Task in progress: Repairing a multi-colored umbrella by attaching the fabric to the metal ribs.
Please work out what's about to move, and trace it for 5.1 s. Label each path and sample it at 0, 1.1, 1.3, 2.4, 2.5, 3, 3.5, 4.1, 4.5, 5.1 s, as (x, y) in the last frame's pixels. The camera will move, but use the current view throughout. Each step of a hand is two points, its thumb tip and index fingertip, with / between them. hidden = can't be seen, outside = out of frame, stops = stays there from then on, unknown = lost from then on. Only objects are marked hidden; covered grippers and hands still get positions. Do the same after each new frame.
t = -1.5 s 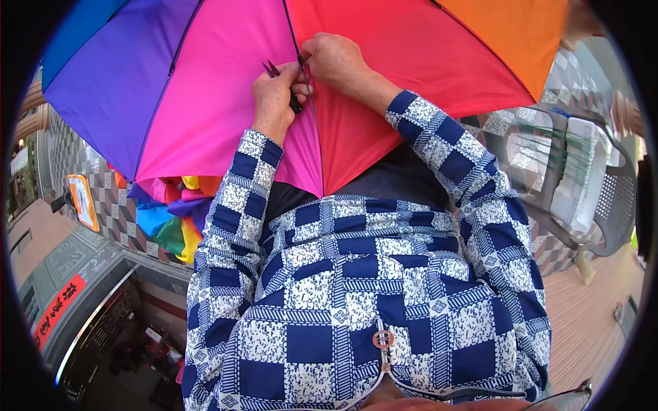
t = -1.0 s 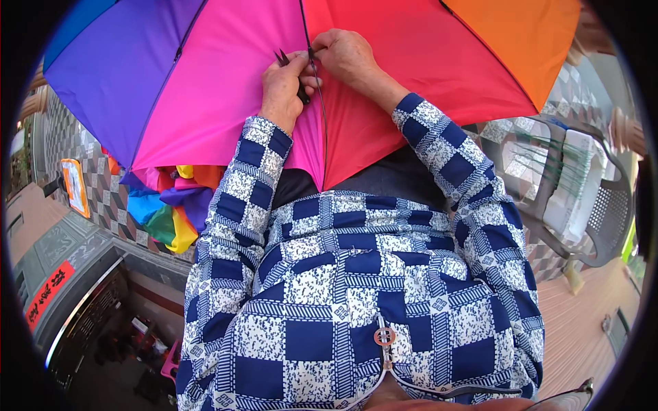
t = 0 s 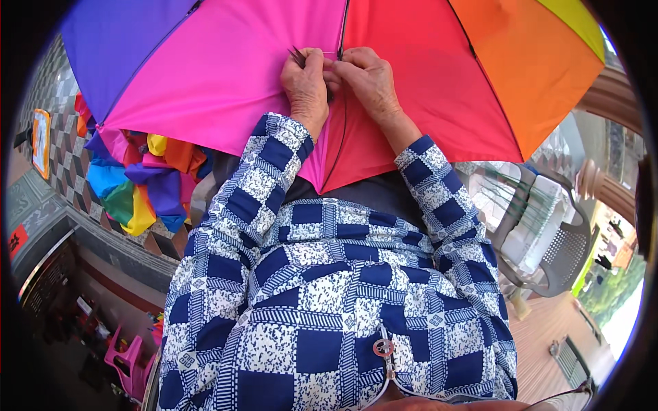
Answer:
black thread snips: (302, 63) (310, 62) (307, 63) (303, 72) (303, 73) (310, 67) (304, 64) (306, 65) (316, 65) (314, 66)
needle with thread: (329, 53) (344, 56) (407, 22) (343, 62) (343, 63) (340, 55) (342, 50) (333, 58) (339, 60) (340, 59)
left hand: (317, 50)/(322, 57) (330, 55)/(330, 59) (324, 54)/(326, 58) (321, 57)/(322, 59) (321, 57)/(321, 60) (326, 54)/(327, 58) (322, 52)/(321, 55) (323, 55)/(324, 59) (334, 56)/(332, 60) (329, 57)/(330, 61)
right hand: (338, 67)/(341, 65) (355, 54)/(356, 50) (405, 37)/(400, 37) (355, 66)/(354, 63) (355, 67)/(353, 63) (344, 59)/(340, 54) (350, 56)/(357, 50) (349, 76)/(345, 75) stops

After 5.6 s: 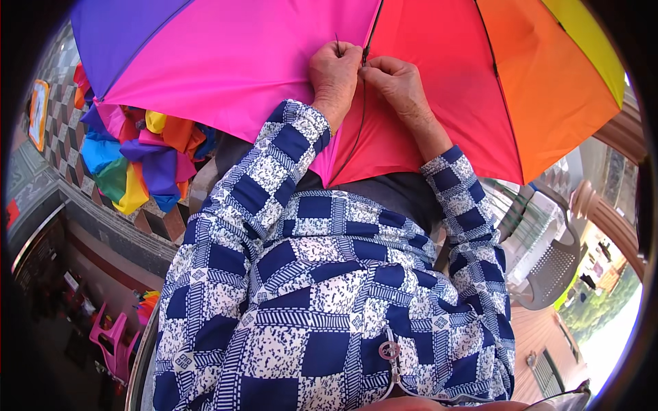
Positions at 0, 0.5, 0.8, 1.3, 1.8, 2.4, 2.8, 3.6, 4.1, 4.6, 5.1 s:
rainbow umbrella: (360, 62) (362, 64) (364, 66) (366, 63) (362, 64) (362, 60) (353, 56) (366, 54) (357, 57) (347, 60) (361, 61)
black thread snips: (338, 51) (340, 46) (340, 44) (342, 47) (334, 50) (328, 31) (358, 43) (347, 21) (338, 27) (349, 38) (358, 42)
needle with thread: (364, 51) (375, 46) (377, 49) (376, 48) (443, 53) (496, 61) (503, 68) (371, 38) (423, 43) (448, 50) (456, 54)
left hand: (357, 47)/(355, 51) (365, 46)/(362, 51) (367, 46)/(362, 51) (366, 48)/(362, 53) (355, 45)/(354, 51) (357, 39)/(352, 42) (368, 51)/(368, 38) (373, 33)/(367, 33) (356, 32)/(350, 36) (354, 47)/(345, 39) (367, 51)/(362, 47)
right hand: (365, 70)/(362, 70) (394, 54)/(392, 47) (388, 60)/(384, 55) (382, 49)/(380, 45) (448, 49)/(445, 50) (527, 61)/(525, 58) (527, 76)/(525, 77) (374, 44)/(370, 42) (436, 39)/(430, 39) (461, 48)/(459, 48) (473, 55)/(466, 53)

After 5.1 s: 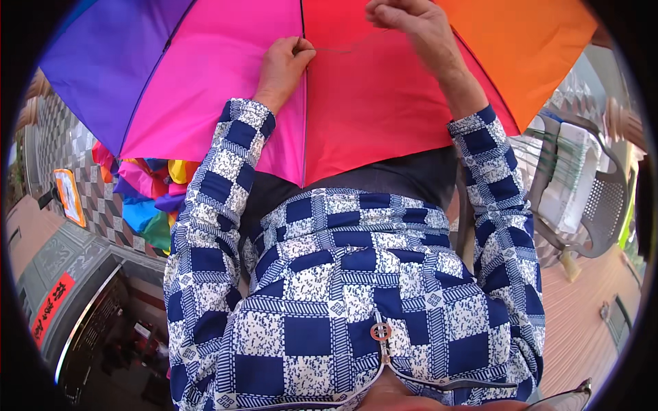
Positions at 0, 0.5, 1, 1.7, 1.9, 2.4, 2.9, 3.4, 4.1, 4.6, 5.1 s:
rainbow umbrella: (308, 64) (305, 53) (303, 58) (303, 59) (303, 57) (305, 55) (305, 60) (300, 31) (295, 30) (296, 45) (290, 57)
black thread snips: (297, 48) (272, 43) (272, 46) (304, 58) (291, 54) (300, 59) (300, 54) (245, 51) (294, 113) (290, 24) (289, 30)
needle with thread: (369, 12) (300, 42) (338, 21) (420, 5) (438, 2) (434, 2) (425, 10) (358, 128) (446, 146) (357, 13) (327, 17)
left hand: (308, 52)/(303, 50) (297, 42)/(294, 44) (290, 43)/(288, 45) (306, 62)/(300, 54) (298, 63)/(288, 53) (299, 65)/(288, 60) (292, 56)/(289, 55) (260, 54)/(250, 53) (311, 112)/(305, 115) (311, 18)/(308, 22) (307, 22)/(308, 25)
right hand: (384, 4)/(378, 5) (305, 48)/(300, 45) (347, 19)/(343, 17) outside outside outside (438, 3)/(431, 0) (363, 156)/(356, 145) (448, 174)/(445, 167) (366, 17)/(362, 16) (335, 17)/(334, 14)

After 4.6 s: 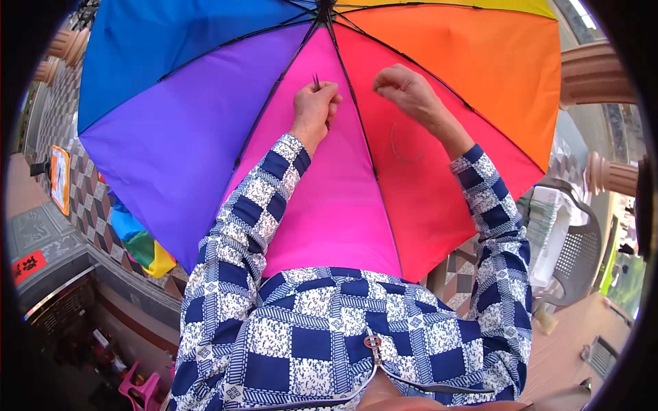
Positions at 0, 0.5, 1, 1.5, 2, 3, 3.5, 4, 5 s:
rainbow umbrella: (321, 108) (311, 116) (312, 119) (314, 121) (314, 120) (313, 130) stops
needle with thread: (374, 90) (347, 87) (347, 84) (340, 80) (342, 81) (344, 79) (422, 47) (349, 82) (343, 83)
right hand: (381, 95)/(377, 93) (354, 88)/(354, 85) (353, 82)/(353, 82) (345, 79)/(342, 77) (350, 79)/(349, 77) (350, 80)/(351, 77) (440, 41)/(435, 40) (356, 82)/(357, 80) (349, 80)/(346, 77)

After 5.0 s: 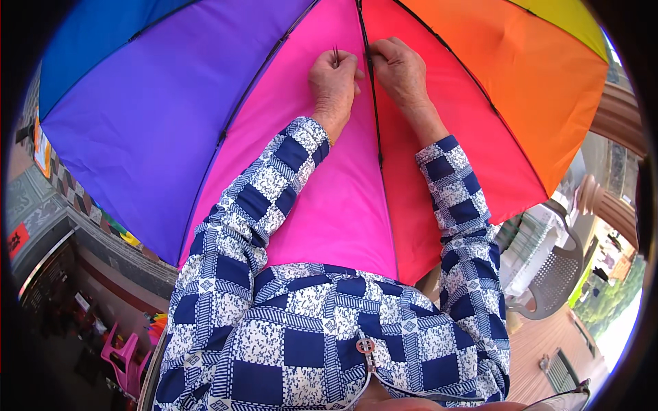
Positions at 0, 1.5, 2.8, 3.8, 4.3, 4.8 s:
black thread snips: (336, 60) (340, 56) (343, 52) (332, 52) (320, 55) (329, 56)
needle with thread: (368, 54) (372, 60) (368, 54) (361, 56) (354, 55) (367, 54)
left hand: (354, 55)/(353, 61) (357, 54)/(359, 57) (363, 49)/(361, 57) (351, 49)/(347, 53) (344, 50)/(339, 56) (349, 50)/(346, 58)
right hand: (375, 53)/(372, 49) (379, 61)/(378, 58) (374, 54)/(372, 50) (376, 61)/(373, 54) (381, 76)/(379, 72) (387, 69)/(384, 61)

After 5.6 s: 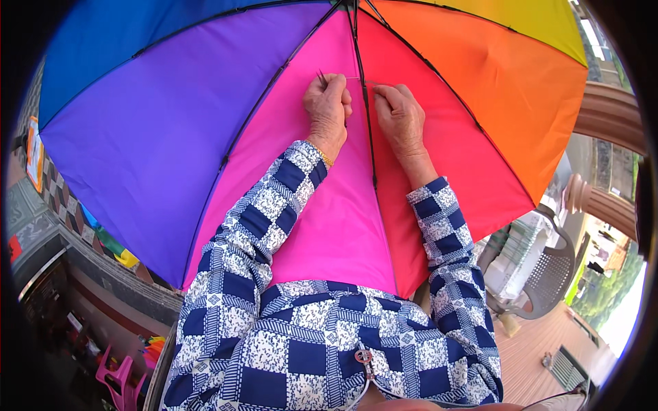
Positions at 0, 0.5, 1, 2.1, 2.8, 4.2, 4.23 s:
black thread snips: (324, 82) (325, 83) hidden (342, 82) stops

